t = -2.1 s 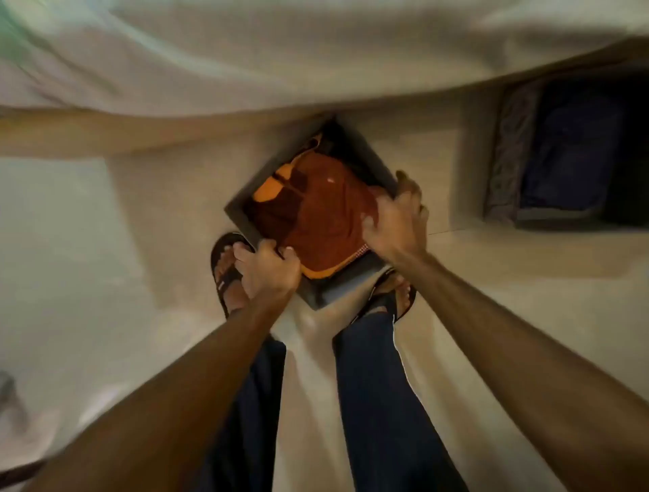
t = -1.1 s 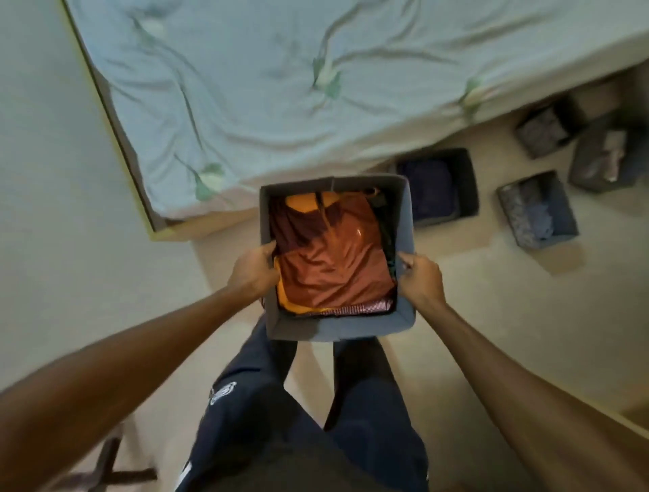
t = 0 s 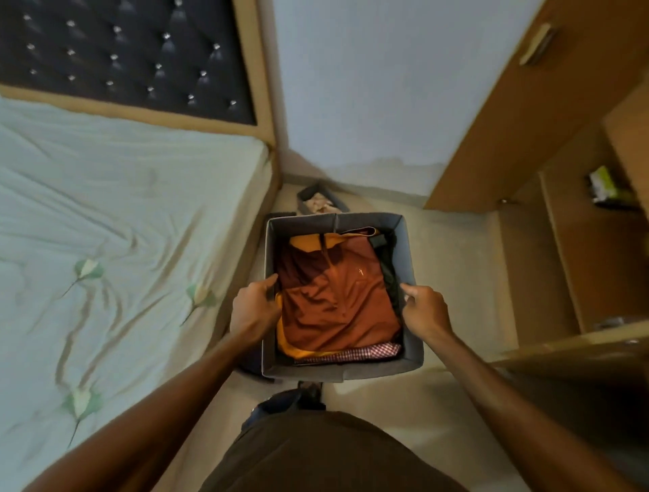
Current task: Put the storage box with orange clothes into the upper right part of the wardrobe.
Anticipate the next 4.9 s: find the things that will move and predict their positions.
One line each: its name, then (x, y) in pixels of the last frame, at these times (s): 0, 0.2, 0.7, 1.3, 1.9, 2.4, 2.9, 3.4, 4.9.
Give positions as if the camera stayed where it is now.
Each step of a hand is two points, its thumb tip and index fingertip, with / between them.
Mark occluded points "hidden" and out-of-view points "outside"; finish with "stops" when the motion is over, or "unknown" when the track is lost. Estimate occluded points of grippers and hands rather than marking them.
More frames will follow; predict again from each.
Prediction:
storage box with orange clothes: (341, 295) (379, 247) (469, 174) (632, 122) outside outside outside outside outside
left hand: (291, 297)/(280, 274) (325, 235)/(324, 217) (435, 146)/(439, 133) (595, 75)/(615, 66) outside outside outside outside outside
right hand: (411, 300)/(404, 284) (448, 264)/(441, 250) (521, 198)/(525, 188) outside outside outside outside outside outside

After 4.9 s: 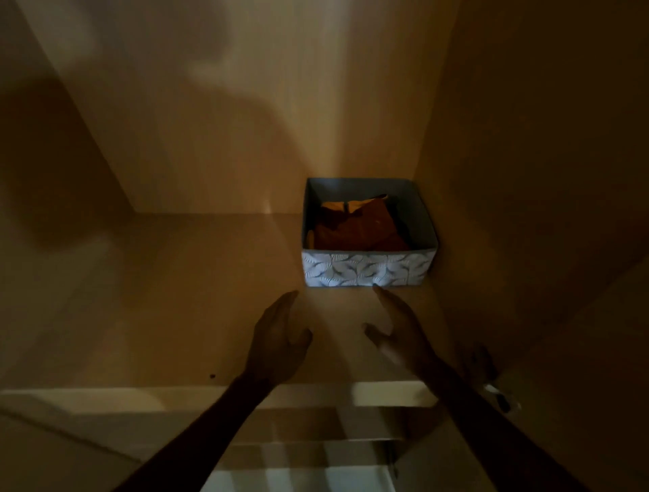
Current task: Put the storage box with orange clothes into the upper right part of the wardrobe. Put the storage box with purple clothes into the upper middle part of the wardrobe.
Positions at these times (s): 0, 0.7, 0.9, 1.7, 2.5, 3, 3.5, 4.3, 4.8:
left hand: (310, 328)/(291, 292) outside outside unknown
right hand: (360, 325)/(375, 284) outside outside unknown

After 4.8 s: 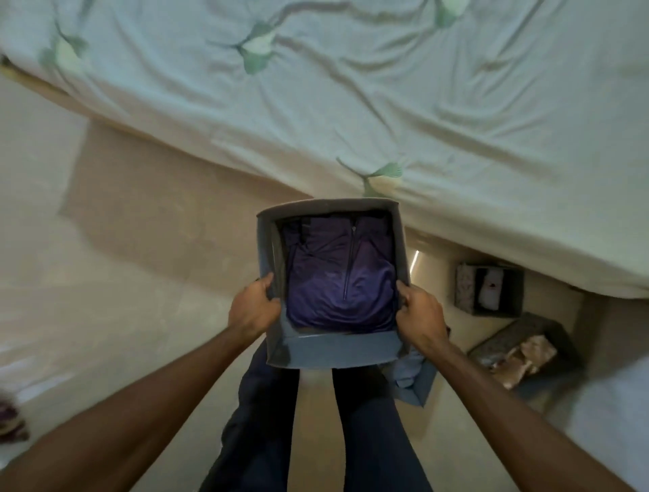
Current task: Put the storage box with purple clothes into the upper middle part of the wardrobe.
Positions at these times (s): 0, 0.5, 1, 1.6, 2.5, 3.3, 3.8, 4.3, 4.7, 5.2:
storage box with purple clothes: (335, 282) (429, 323) outside outside hidden hidden hidden hidden hidden hidden
left hand: (276, 302)/(270, 270) (292, 301)/(327, 234) outside outside unknown
right hand: (409, 310)/(396, 288) (552, 440)/(547, 374) outside outside unknown

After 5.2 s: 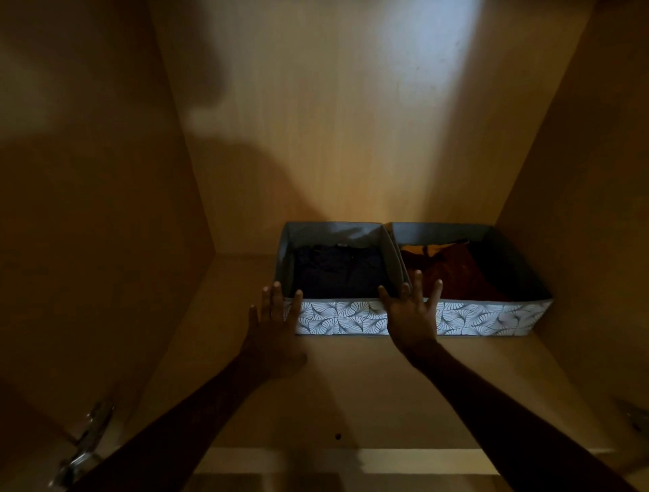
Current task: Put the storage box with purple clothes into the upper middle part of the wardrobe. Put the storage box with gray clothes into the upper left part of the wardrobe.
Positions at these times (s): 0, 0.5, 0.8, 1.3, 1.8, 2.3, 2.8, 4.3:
left hand: (310, 350)/(297, 289) (301, 348)/(291, 324) (282, 425)/(276, 407) outside unknown
right hand: (401, 323)/(388, 297) (374, 337)/(377, 311) (350, 396)/(345, 366) outside unknown

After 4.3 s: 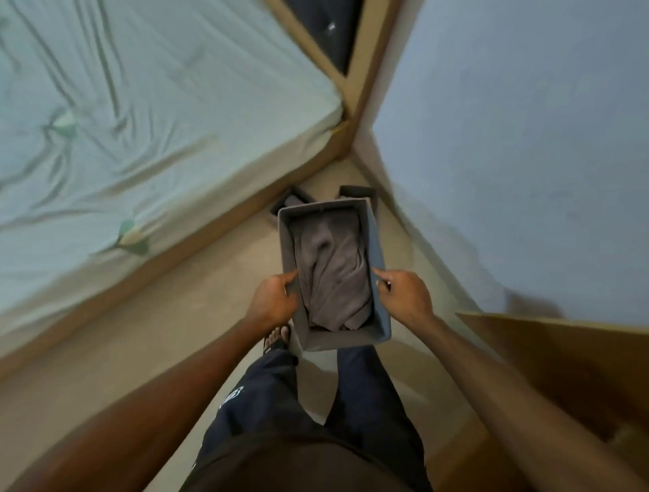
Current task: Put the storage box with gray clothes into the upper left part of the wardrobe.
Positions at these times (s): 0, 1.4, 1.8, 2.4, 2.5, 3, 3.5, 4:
storage box with gray clothes: (333, 274) outside outside outside outside outside outside outside
left hand: (295, 296)/(300, 271) outside outside outside outside outside outside outside
right hand: (381, 280)/(373, 267) outside outside outside outside outside outside outside

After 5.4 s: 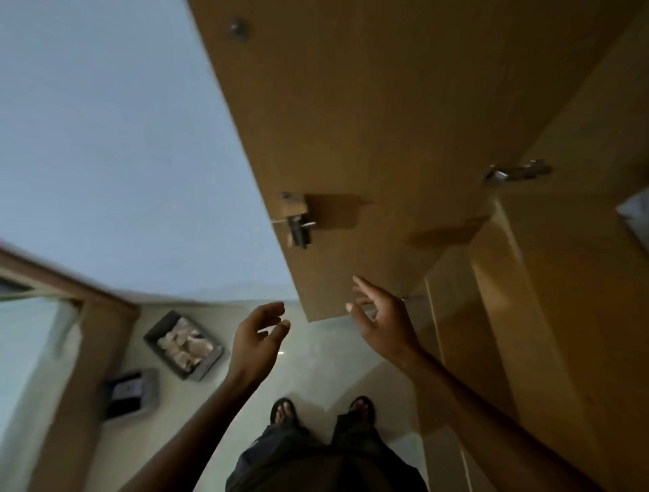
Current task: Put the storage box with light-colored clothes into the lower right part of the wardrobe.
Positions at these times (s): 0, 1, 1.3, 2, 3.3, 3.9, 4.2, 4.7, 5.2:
storage box with light-colored camouflage clothes: (184, 345) (184, 345) (184, 345) (182, 340) (177, 372) (130, 380) (141, 383) (282, 384) (489, 430)
left hand: (288, 321)/(287, 305) (33, 396)/(31, 388) (103, 369)/(101, 369) (183, 371)/(187, 373) (152, 403)/(160, 401) (64, 411)/(75, 399) (65, 406)/(74, 385) (211, 358)/(228, 347) (423, 322)/(449, 321)
right hand: (350, 304)/(356, 275) (72, 339)/(71, 321) (129, 330)/(130, 321) (198, 337)/(198, 333) (197, 344)/(199, 345) (169, 364)/(173, 360) (186, 386)/(191, 371) (333, 454)/(345, 427) outside

